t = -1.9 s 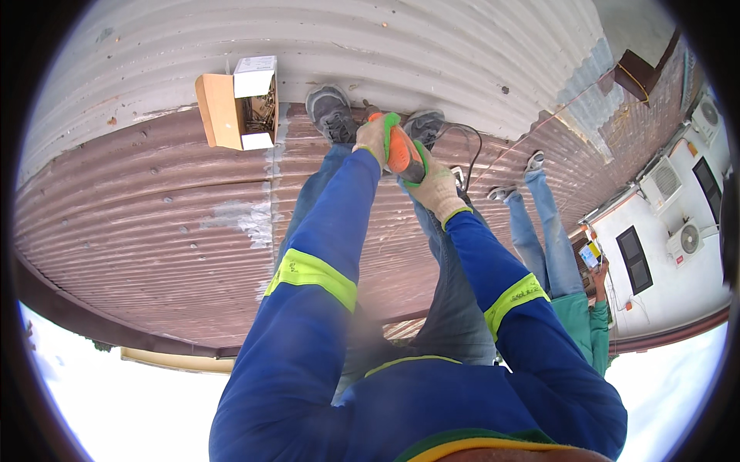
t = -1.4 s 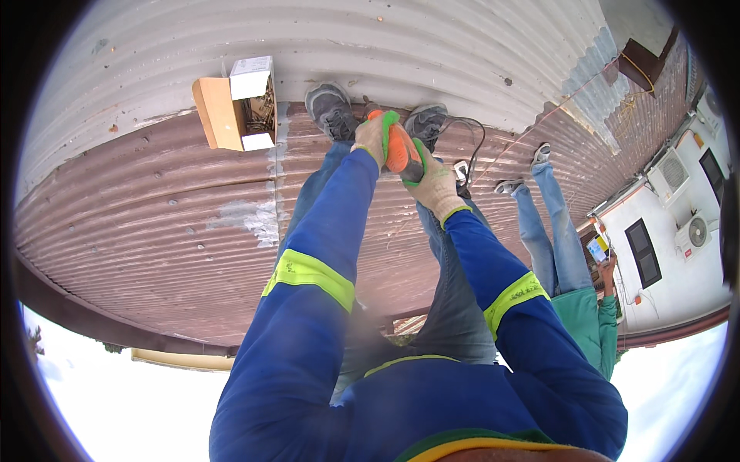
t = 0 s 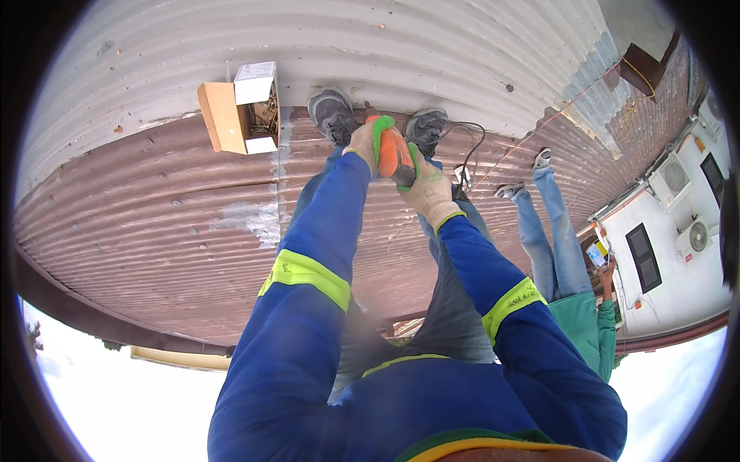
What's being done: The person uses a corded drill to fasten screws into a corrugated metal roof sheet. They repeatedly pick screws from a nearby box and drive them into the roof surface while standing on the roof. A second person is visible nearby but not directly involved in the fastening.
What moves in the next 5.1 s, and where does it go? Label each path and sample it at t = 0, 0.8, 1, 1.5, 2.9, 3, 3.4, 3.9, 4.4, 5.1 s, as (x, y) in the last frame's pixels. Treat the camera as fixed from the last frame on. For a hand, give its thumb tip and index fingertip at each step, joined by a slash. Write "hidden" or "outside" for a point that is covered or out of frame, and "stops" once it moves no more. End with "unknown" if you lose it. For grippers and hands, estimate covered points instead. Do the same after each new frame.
orange corded drill: (392, 152) (400, 164) (403, 164) (405, 161) (407, 177) (416, 196) (441, 289) (445, 428) (363, 433) (361, 437)
left hand: (388, 120)/(392, 127) (396, 132)/(396, 138) (398, 132)/(398, 137) (399, 128)/(397, 134) (402, 141)/(400, 142) (416, 161)/(405, 155) (472, 321)/(455, 272) outside/(459, 445) outside/(360, 446) outside/(363, 443)
right hand: (401, 188)/(414, 143) (407, 195)/(417, 153) (410, 196)/(419, 155) (414, 191)/(422, 150) (416, 209)/(425, 165) (424, 228)/(434, 180) (440, 300)/(458, 278) (457, 391)/(485, 392) (471, 371)/(520, 360) (498, 282)/(510, 259)

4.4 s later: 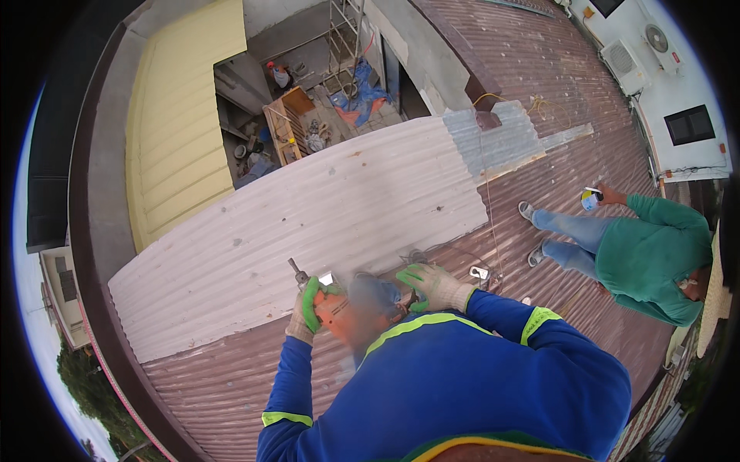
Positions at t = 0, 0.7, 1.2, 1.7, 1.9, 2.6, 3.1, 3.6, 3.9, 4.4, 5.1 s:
orange corded drill: (338, 312) (340, 319) (343, 327) (342, 327) (342, 322) (353, 292) (319, 340) (310, 347) (316, 346) (359, 312) (341, 339)
left hand: (313, 279)/(321, 287) (324, 296)/(327, 297) (317, 301)/(331, 304) (321, 298)/(326, 299) (326, 292)/(329, 293) (306, 264)/(321, 272) (229, 379)/(240, 335) (228, 402)/(223, 358) (222, 351)/(253, 320) (324, 268)/(337, 275) (333, 306)/(334, 305)
right hand: (416, 307)/(401, 273) (471, 287)/(479, 274) (478, 285)/(485, 272) (462, 294)/(471, 279) (472, 307)/(481, 295) (397, 301)/(376, 273) (378, 351)/(345, 323) (372, 355)/(338, 333) (365, 354)/(329, 325) (419, 309)/(418, 280) (471, 374)/(479, 362)

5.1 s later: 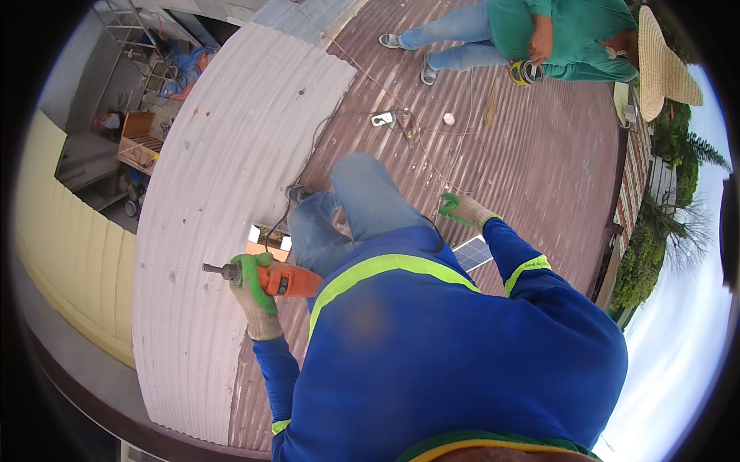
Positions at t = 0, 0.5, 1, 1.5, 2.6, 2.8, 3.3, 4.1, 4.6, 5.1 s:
orange corded drill: (284, 280) (313, 255) (418, 285) (421, 250) (415, 233) (408, 226) (378, 212) (372, 209) (373, 213) (373, 217)
left hand: (248, 257)/(252, 255) (281, 254)/(281, 252) (395, 313)/(394, 305) (411, 254)/(404, 259) (393, 235)/(396, 243) (381, 228)/(386, 233) (354, 216)/(356, 222) (353, 214)/(356, 218) (364, 207)/(353, 222) (371, 224)/(363, 228)
right hand: (441, 212)/(441, 196) (438, 165)/(433, 149) (464, 137)/(456, 124) (490, 185)/(483, 182) (496, 153)/(496, 156) (474, 156)/(474, 158) (350, 164)/(345, 159) (327, 186)/(320, 186) (366, 194)/(358, 197) (348, 189)/(340, 193)

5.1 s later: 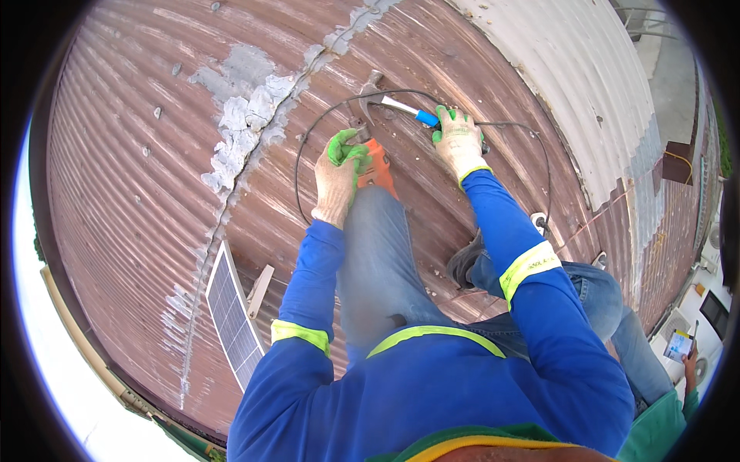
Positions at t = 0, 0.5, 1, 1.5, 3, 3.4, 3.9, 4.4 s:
claw hammer with blue and black handle: (424, 117) (445, 137) (445, 190) (440, 189) (428, 164) (424, 137) (419, 141) (424, 129)
left hand: (359, 152)/(352, 132) (343, 106)/(343, 94) (357, 115)/(359, 100) (359, 122)/(360, 105) (362, 117)/(353, 111) (366, 119)/(359, 113) (361, 119)/(356, 115) (358, 121)/(357, 115)
right hand: (442, 129)/(440, 110) (459, 156)/(462, 147) (433, 209)/(444, 203) (425, 204)/(436, 198) (413, 181)/(425, 160) (411, 152)/(428, 117) (415, 155)/(421, 120) (412, 144)/(421, 111)

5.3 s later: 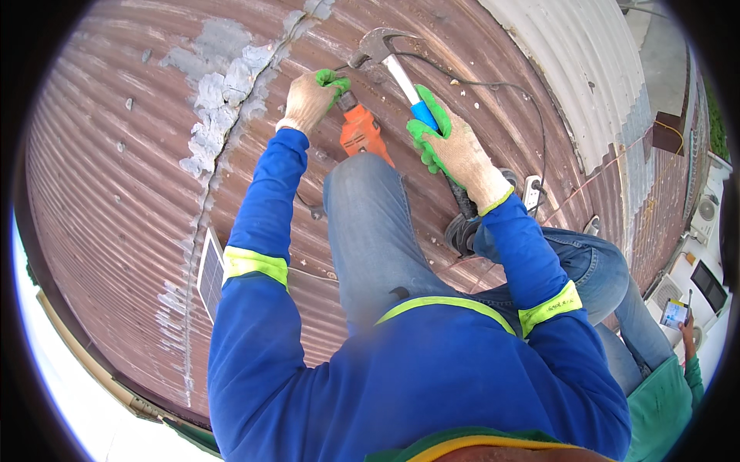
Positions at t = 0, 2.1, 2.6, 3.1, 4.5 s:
claw hammer with blue and black handle: (422, 112) (424, 104) (416, 88) (423, 66) (413, 89)
right hand: (412, 132)/(419, 94) (415, 118)/(421, 86) (411, 104)/(412, 76) (411, 86)/(414, 57) (407, 99)/(407, 66)

